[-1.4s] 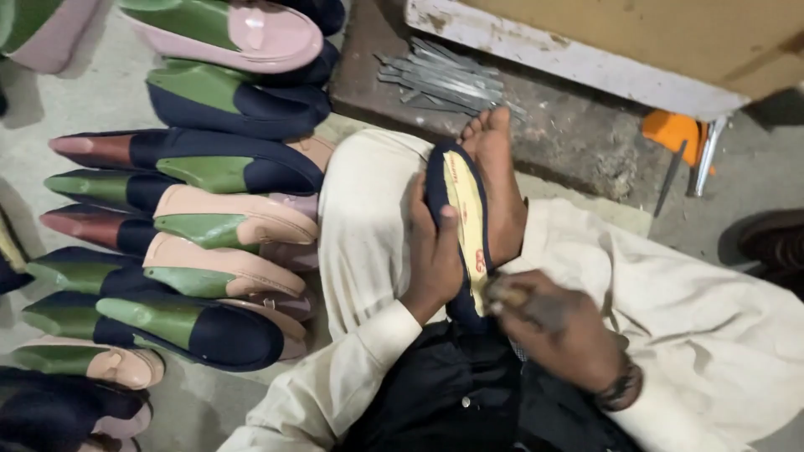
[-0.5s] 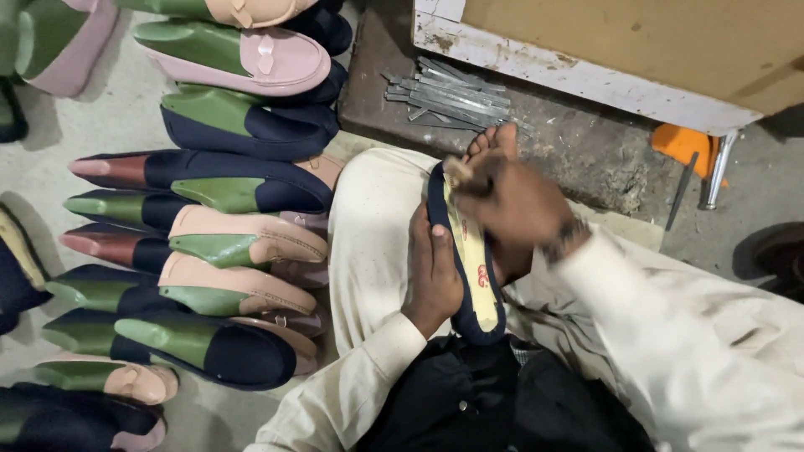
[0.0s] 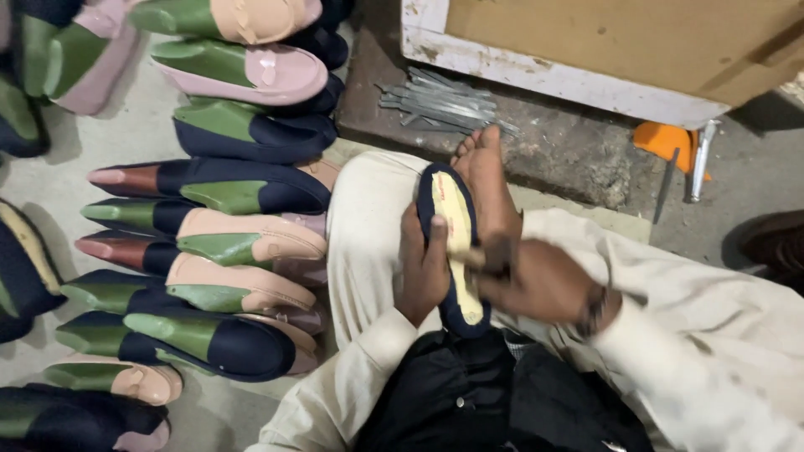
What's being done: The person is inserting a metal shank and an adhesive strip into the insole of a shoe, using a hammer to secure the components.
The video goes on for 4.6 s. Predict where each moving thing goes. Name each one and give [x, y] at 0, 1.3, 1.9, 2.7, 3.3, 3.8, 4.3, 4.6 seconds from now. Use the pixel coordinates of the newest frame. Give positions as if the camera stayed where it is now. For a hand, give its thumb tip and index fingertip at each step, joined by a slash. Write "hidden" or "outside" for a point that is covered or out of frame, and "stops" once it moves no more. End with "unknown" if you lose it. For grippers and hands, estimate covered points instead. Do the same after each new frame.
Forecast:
navy shoe on green last: [452, 249] [467, 199] [181, 227] outside stops
navy shoe on green last: [214, 343] [214, 343] [214, 343] [210, 383] [467, 263] [456, 236] [464, 236] [463, 232]
hammer: [502, 261] hidden hidden hidden [652, 196] stops
metal shank: hidden hidden hidden hidden hidden hidden [482, 147] [467, 229]
left hand: [437, 213]/[421, 189] [418, 215]/[384, 177] [185, 275]/[192, 262] [156, 357]/[193, 324] [523, 302]/[438, 241] [503, 262]/[413, 215] [435, 249]/[426, 227] [452, 259]/[433, 230]
right hand: [469, 284]/[488, 282] [500, 305]/[492, 225] [487, 245]/[485, 214] [501, 255]/[504, 229] [471, 372]/[480, 293] [430, 129]/[433, 137] [486, 138]/[495, 95] [470, 225]/[470, 183]

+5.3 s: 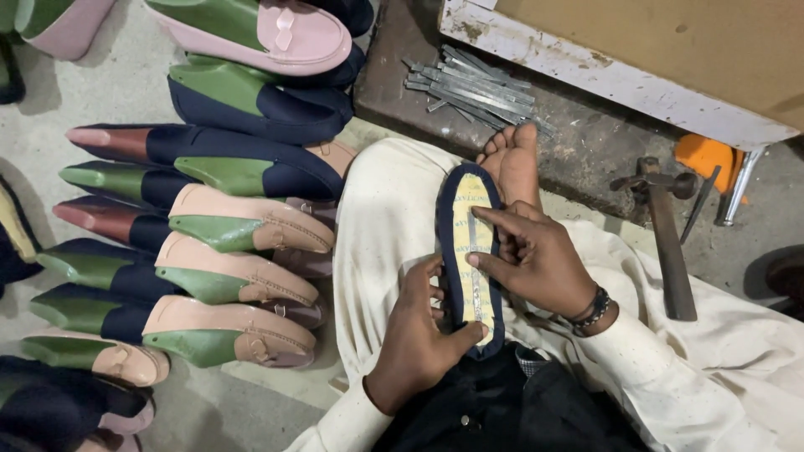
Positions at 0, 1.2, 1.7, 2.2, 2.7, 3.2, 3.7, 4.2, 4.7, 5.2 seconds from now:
navy shoe on green last: [471, 260] [525, 277] [525, 277] [525, 277] [507, 292] [508, 278] [509, 278] [501, 272] [497, 270] [491, 270]
metal shank: [475, 266] [500, 288] [500, 288] [500, 288] [500, 288] hidden hidden hidden hidden hidden
cream adhesive strip with red print: hidden hidden hidden [537, 124] [524, 272] [507, 269] [506, 273] [502, 263] [496, 267] [493, 267]
brown heater box door: [678, 50] hidden hidden outside [735, 39] stops
left hand: [483, 324]/[447, 255] [567, 157]/[565, 114] [582, 23]/[582, 10] [470, 50]/[459, 61] [476, 184]/[462, 146] [466, 212]/[474, 185] [489, 219]/[499, 190] [488, 217]/[492, 192] [483, 214]/[488, 190] [482, 284]/[485, 197]

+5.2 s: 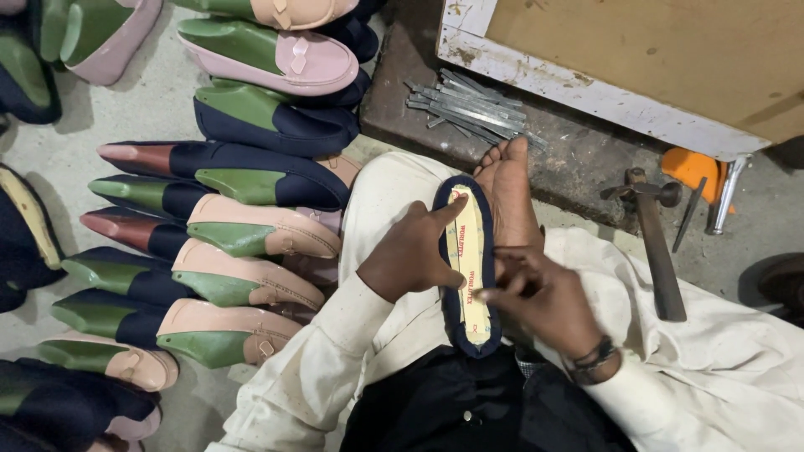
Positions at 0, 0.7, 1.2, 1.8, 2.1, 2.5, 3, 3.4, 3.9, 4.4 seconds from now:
navy shoe on green last: [467, 266] [456, 257] [452, 267] [464, 238] [465, 240] [477, 257] [480, 252] [480, 259] [484, 249] [491, 240]
hammer: [655, 242] [528, 349] [477, 189] [521, 333] [510, 268] [498, 155] [558, 271] [526, 171] [581, 213] [639, 237]
cream adhesive strip with red print: [471, 265] [465, 257] [464, 264] [471, 237] [470, 236] [478, 257] [474, 247] [476, 255] [479, 245] [474, 232]
left hand: [460, 280]/[463, 200] [452, 282]/[460, 195] [463, 277]/[445, 188] [451, 212]/[444, 185] [448, 216]/[447, 194] [447, 214]/[451, 199] [439, 214]/[447, 194] [439, 215]/[446, 195] [469, 221]/[455, 199] [467, 205]/[450, 177]
right hand: [479, 292]/[496, 254] [499, 346]/[484, 303] [466, 195]/[454, 170] [486, 327]/[491, 301] [458, 273]/[490, 274] [462, 183]/[483, 189] [503, 274]/[515, 259] [476, 187]/[501, 177] [537, 220]/[544, 212] [475, 319]/[502, 245]

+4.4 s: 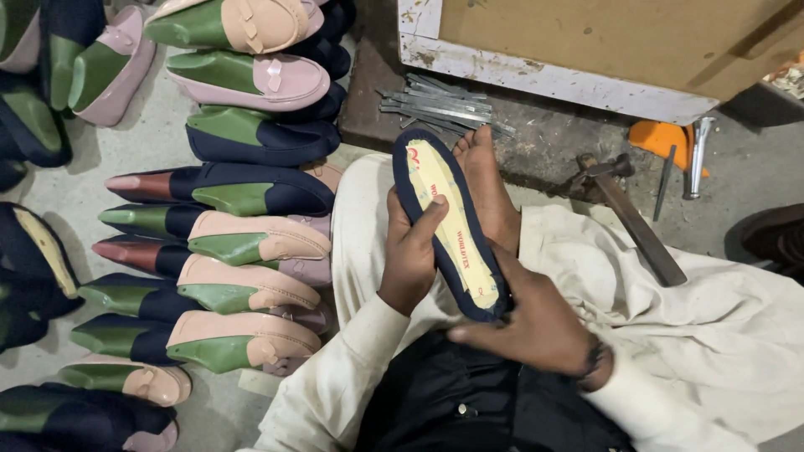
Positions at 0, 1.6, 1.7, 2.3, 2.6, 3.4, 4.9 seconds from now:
navy shoe on green last: [450, 223] hidden hidden outside outside hidden hidden
peach loafer on green last: [241, 340] [241, 340] [241, 340] [217, 330] [253, 314] [436, 232] [440, 237]
metal shank: hidden hidden hidden hidden hidden [414, 103] [449, 240]
right hand: [463, 310]/[484, 236] [480, 223]/[484, 202] [482, 224]/[484, 204] [458, 237]/[458, 219] [419, 334]/[409, 231] [426, 103]/[427, 95] [448, 221]/[445, 190]

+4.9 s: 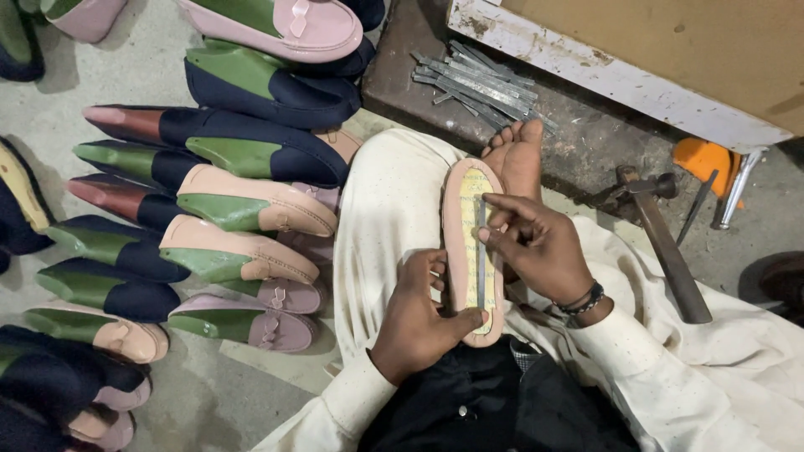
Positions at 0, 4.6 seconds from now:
peach loafer on green last: [474, 251] [529, 261]
metal shank: [481, 255] [529, 254]
brown heater box door: [678, 53] [788, 26]
left hand: [480, 312]/[444, 253] [554, 119]/[561, 116]
right hand: [483, 232]/[485, 196] outside

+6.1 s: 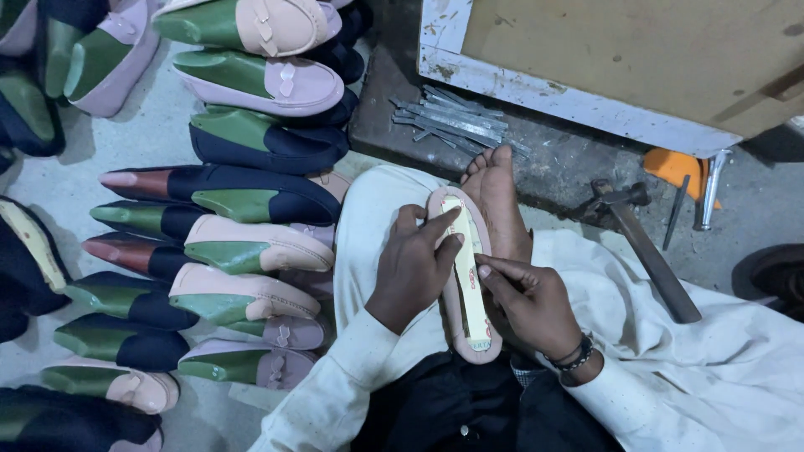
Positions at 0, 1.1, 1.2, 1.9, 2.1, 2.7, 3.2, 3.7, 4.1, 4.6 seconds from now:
peach loafer on green last: [464, 274] [461, 271] [462, 270] [456, 267] [453, 264] [457, 273] [452, 254] [457, 262] [458, 268] [465, 259]
hammer: [647, 251] [647, 251] [647, 251] [529, 325] [522, 310] [484, 183] [519, 333] [477, 205] [467, 170] [578, 286]
cream adhesive strip with red print: [467, 272] [464, 271] [466, 269] [459, 265] [457, 261] [462, 271] [461, 250] [468, 266] [468, 269] [468, 260]
left hand: [458, 237]/[455, 211] [458, 284]/[454, 212] [458, 281]/[453, 211] [456, 277]/[449, 210] [452, 276]/[448, 207] [467, 279]/[430, 196] [441, 234]/[422, 210] [436, 232]/[429, 210] [435, 229]/[430, 209] [472, 230]/[436, 205]
right hand: [487, 275]/[479, 259] [478, 287]/[490, 276] [484, 284]/[491, 272] [492, 331]/[487, 289] [479, 315]/[477, 278] [457, 199]/[454, 185] [478, 335]/[484, 307] [444, 236]/[467, 223] [448, 204]/[466, 192] [502, 309]/[503, 303]

